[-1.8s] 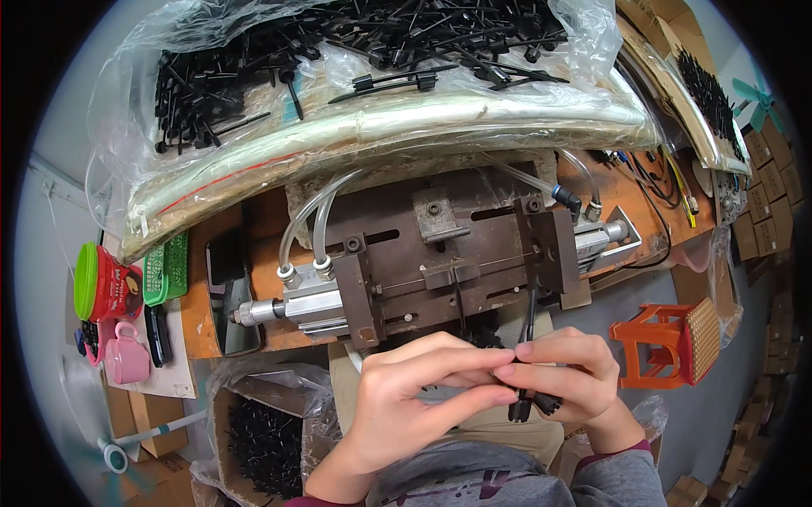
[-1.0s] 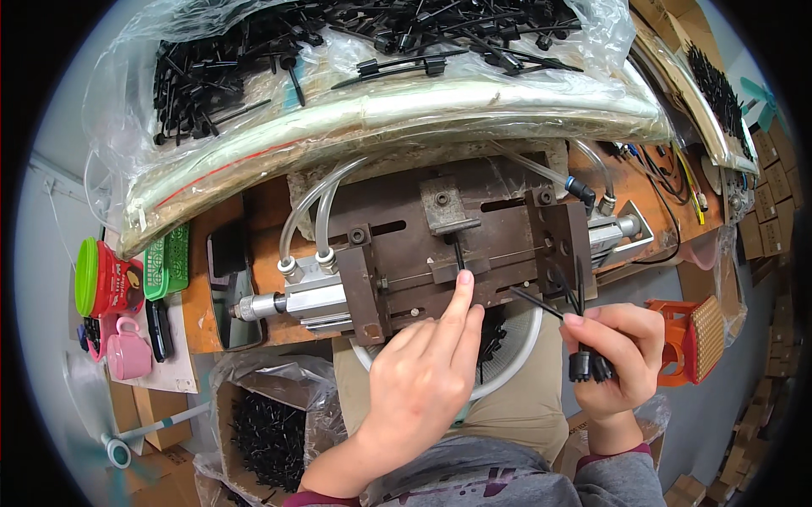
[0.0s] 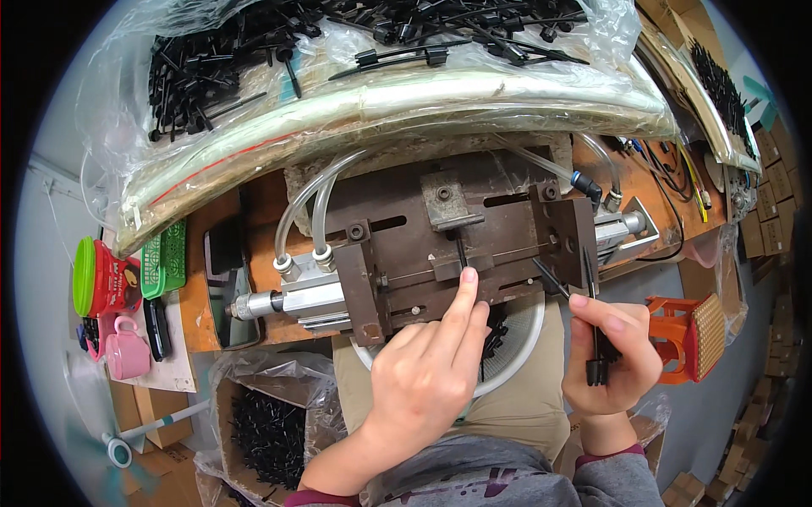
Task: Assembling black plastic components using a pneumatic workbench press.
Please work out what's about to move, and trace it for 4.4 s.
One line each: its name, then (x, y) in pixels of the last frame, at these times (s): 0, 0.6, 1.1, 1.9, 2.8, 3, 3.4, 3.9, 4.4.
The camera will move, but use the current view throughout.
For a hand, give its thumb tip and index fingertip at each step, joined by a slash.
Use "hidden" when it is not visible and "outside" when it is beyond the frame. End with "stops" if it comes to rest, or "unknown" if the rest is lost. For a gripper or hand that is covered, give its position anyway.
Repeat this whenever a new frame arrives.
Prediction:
bunch of black plastic stems: (593, 330) (540, 292) (610, 300) (461, 250) hidden hidden hidden hidden hidden
black plastic stem with cap: (462, 255) (463, 296) hidden hidden hidden hidden hidden hidden hidden
black plastic stem with cap: hidden (493, 315) (462, 253) hidden hidden hidden hidden hidden hidden
black plastic stem with cap: (401, 53) (401, 53) (401, 53) (416, 54) (515, 302) (466, 265) (460, 245) hidden hidden
black plastic stem with cap: (397, 62) (397, 62) (397, 62) (405, 62) (469, 324) (423, 373) (387, 320) (459, 264) (466, 243)
left hand: (473, 337)/(473, 313) (491, 381)/(497, 354) (473, 336)/(472, 310) (388, 63)/(399, 47) (455, 360)/(464, 326) (411, 379)/(416, 352) (453, 393)/(435, 356) (471, 364)/(472, 334) (477, 329)/(474, 307)
right hand: (561, 326)/(586, 316) (538, 335)/(556, 316) (589, 341)/(607, 274) (482, 336)/(481, 321) (501, 365)/(514, 343) (486, 342)/(491, 325) (483, 335)/(483, 325) (421, 18)/outside (406, 12)/outside

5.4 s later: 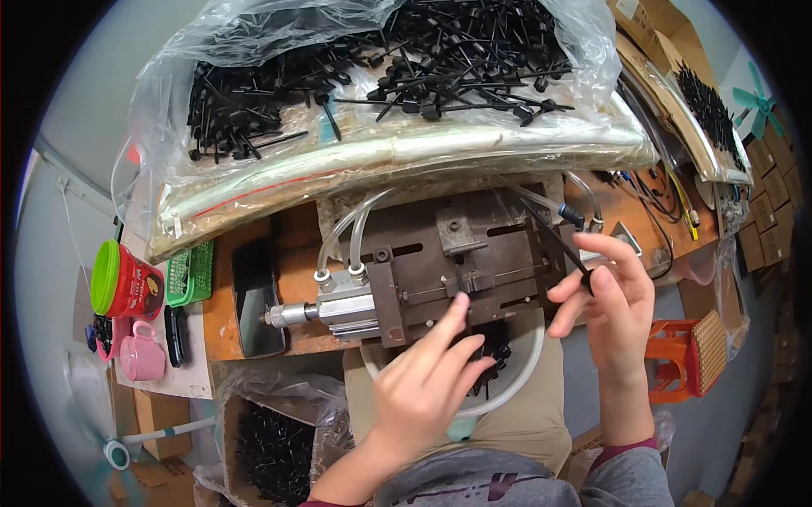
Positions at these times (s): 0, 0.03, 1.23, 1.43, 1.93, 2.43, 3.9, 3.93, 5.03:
black plastic stem with cap: (565, 251) (566, 253) (468, 273) (468, 274) (465, 274) hidden hidden hidden hidden
black plastic stem with cap: hidden hidden hidden hidden hidden (448, 387) (469, 399) (470, 395) (473, 274)
left hand: (482, 366)/(471, 339) (484, 360)/(474, 337) (390, 89)/(388, 69) (364, 80)/(365, 63) (316, 128)/(321, 105) (361, 380)/(367, 366) (456, 446)/(457, 429) (458, 441)/(459, 425) (505, 342)/(493, 310)
right hand: (593, 274)/(572, 236) (596, 277)/(576, 243) (493, 346)/(485, 329) (487, 348)/(484, 330) (478, 280)/(479, 272) (452, 389)/(452, 383) (503, 375)/(486, 363) (503, 376)/(487, 363) (446, 54)/(421, 45)

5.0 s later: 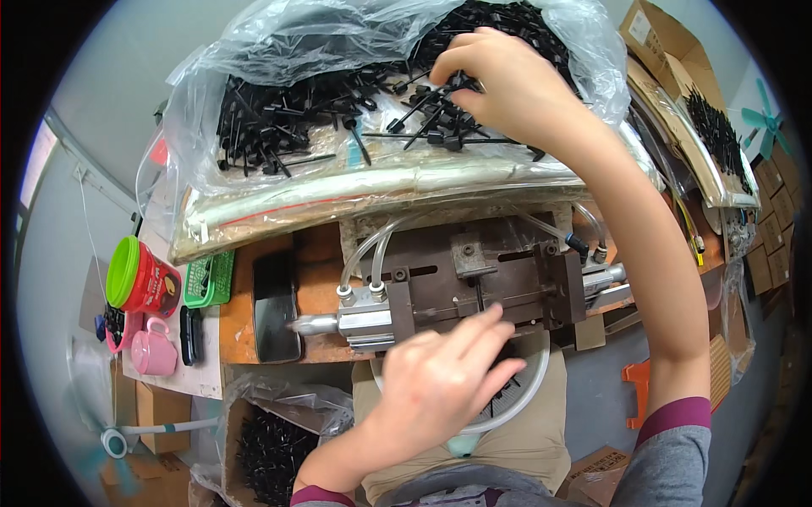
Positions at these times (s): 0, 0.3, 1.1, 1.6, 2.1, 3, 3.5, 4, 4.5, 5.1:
black plastic stem with cap: (447, 86) (448, 86) (478, 301) (479, 295) hidden hidden hidden hidden hidden hidden
black plastic stem with cap: hidden hidden (421, 163) (443, 268) (482, 298) hidden hidden hidden hidden hidden
black plastic stem with cap: hidden hidden hidden hidden (471, 144) (477, 296) (476, 321) hidden hidden hidden
black plastic stem with cap: hidden hidden (416, 121) (416, 121) (416, 121) (401, 120) (386, 175) (467, 299) (479, 292) (475, 293)
bunch of black plastic stems: hidden hidden hidden hidden hidden hidden hidden (426, 119) (484, 53) (558, 262)
left hand: (507, 360)/(497, 331) (421, 161)/(411, 155) (437, 198)/(426, 167) (455, 348)/(452, 308) (480, 369)/(483, 350) (401, 128)/(394, 105) (394, 185)/(389, 176) (471, 347)/(472, 337) (490, 366)/(487, 341) (489, 365)/(487, 340)
right hand: (464, 90)/(441, 80) (458, 88)/(449, 77) (482, 361)/(486, 342) (485, 363)/(483, 336) (448, 152)/(482, 139) (491, 363)/(497, 355) (475, 273)/(487, 252) (424, 137)/(433, 116) (455, 66)/(460, 62) (545, 246)/(538, 249)

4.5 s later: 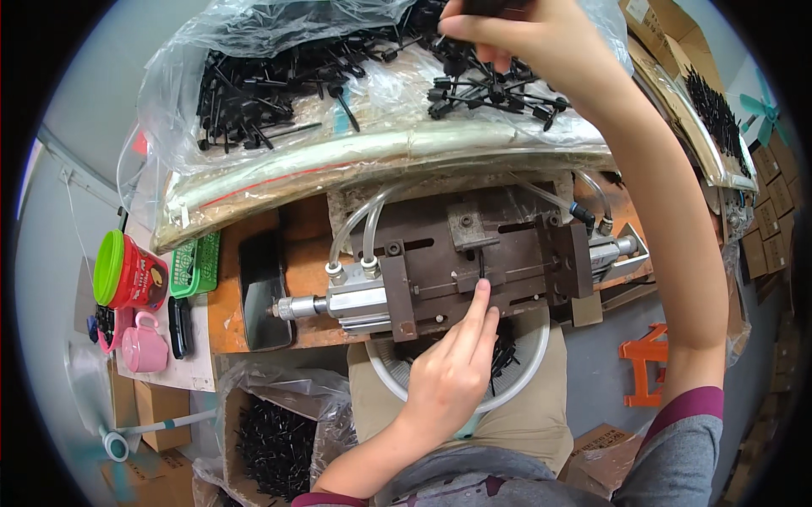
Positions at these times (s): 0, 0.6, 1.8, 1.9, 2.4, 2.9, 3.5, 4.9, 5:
bunch of black plastic stems: (485, 13) (571, 232) (588, 327) (578, 333) (566, 324) (576, 326) (568, 319) (483, 276) (479, 275)
black plastic stem with cap: hidden hidden (577, 335) (563, 339) (495, 305) (480, 270) hidden hidden hidden
black plastic stem with cap: hidden hidden hidden hidden hidden (565, 324) (480, 272) hidden hidden
black plastic stem with cap: hidden hidden hidden hidden hidden hidden hidden (463, 88) (448, 66)
left hand: (493, 345)/(489, 319) (493, 344)/(490, 318) (487, 344)/(481, 332) (495, 349)/(493, 327) (497, 367)/(503, 342) (490, 343)/(490, 320) (487, 349)/(486, 327) (447, 95)/(440, 76) (441, 81)/(427, 67)
right hand: (454, 25)/(458, 22) (557, 214)/(547, 218) (574, 321)/(575, 291) (565, 329)/(562, 298) (552, 323)/(547, 291) (549, 329)/(567, 310) (529, 353)/(559, 285) (509, 353)/(506, 341) (506, 348)/(503, 337)

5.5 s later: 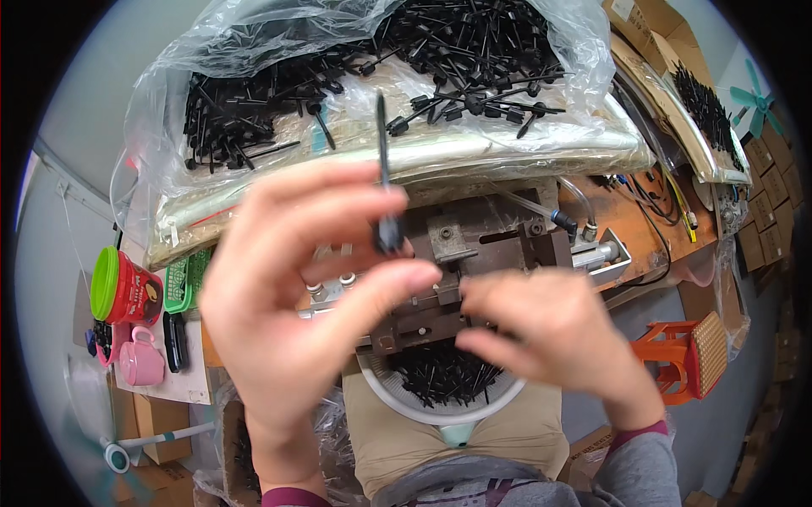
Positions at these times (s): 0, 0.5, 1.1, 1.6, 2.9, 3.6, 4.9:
black plastic stem with cap: (384, 177) (466, 286) (465, 273) hidden hidden hidden hidden
bunch of black plastic stems: hidden (443, 96) (469, 31) (454, 53) (460, 71) (531, 294) (461, 277)
black plastic stem with cap: hidden hidden hidden hidden (463, 277) (468, 300) hidden
left hand: (412, 263)/(398, 201) (473, 365)/(473, 347) (475, 350)/(473, 333) (440, 280)/(404, 225) (475, 355)/(474, 336) (483, 393)/(489, 354) (453, 114)/(439, 101)
right hand: (483, 321)/(494, 301) (473, 99)/(449, 84) (453, 21)/(457, 25) (441, 40)/(439, 48) (475, 72)/(469, 63) (537, 281)/(523, 267) (490, 351)/(486, 341)

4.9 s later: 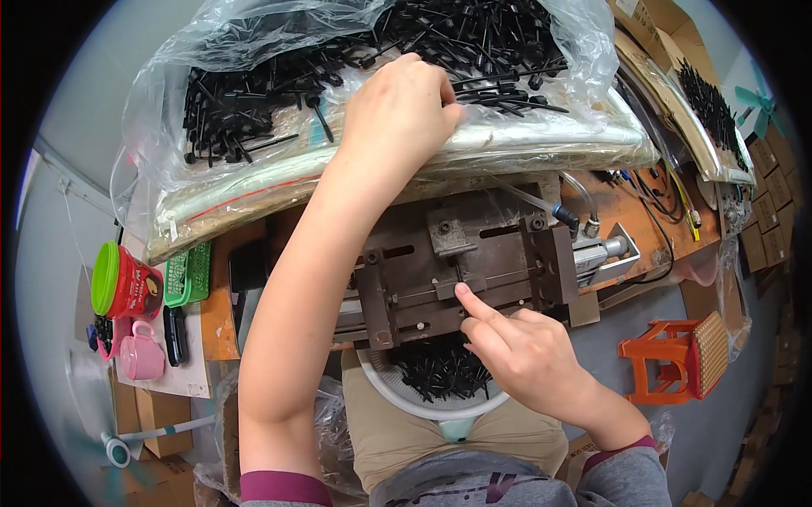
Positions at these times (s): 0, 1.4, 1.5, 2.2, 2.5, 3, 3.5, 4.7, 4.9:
black plastic stem with cap: (467, 95) (456, 265) (456, 265) hidden hidden hidden hidden hidden hidden
bunch of black plastic stems: hidden (604, 90) (614, 141) (578, 284) (572, 291) (570, 276) (591, 271) (588, 341) (550, 346)
black plastic stem with cap: hidden hidden hidden (464, 283) (462, 274) (465, 308) hidden hidden hidden
black plastic stem with cap: hidden hidden hidden (538, 299) (542, 319) (525, 359) (463, 275) hidden hidden
left hand: (451, 108)/(437, 95) (483, 338)/(479, 302) (482, 331)/(473, 288) (474, 360)/(479, 336) (467, 352)/(472, 326) (492, 407)/(504, 383) (470, 353)/(460, 346) (474, 347)/(473, 326) (477, 350)/(474, 326)
right hand: (488, 348)/(484, 337) (536, 76)/(546, 53) (538, 131)/(550, 98) (563, 286)/(552, 274) (579, 275)/(559, 285) (573, 263)/(553, 270) (594, 258)/(571, 262) (553, 304)/(554, 281) (542, 323)/(537, 300)

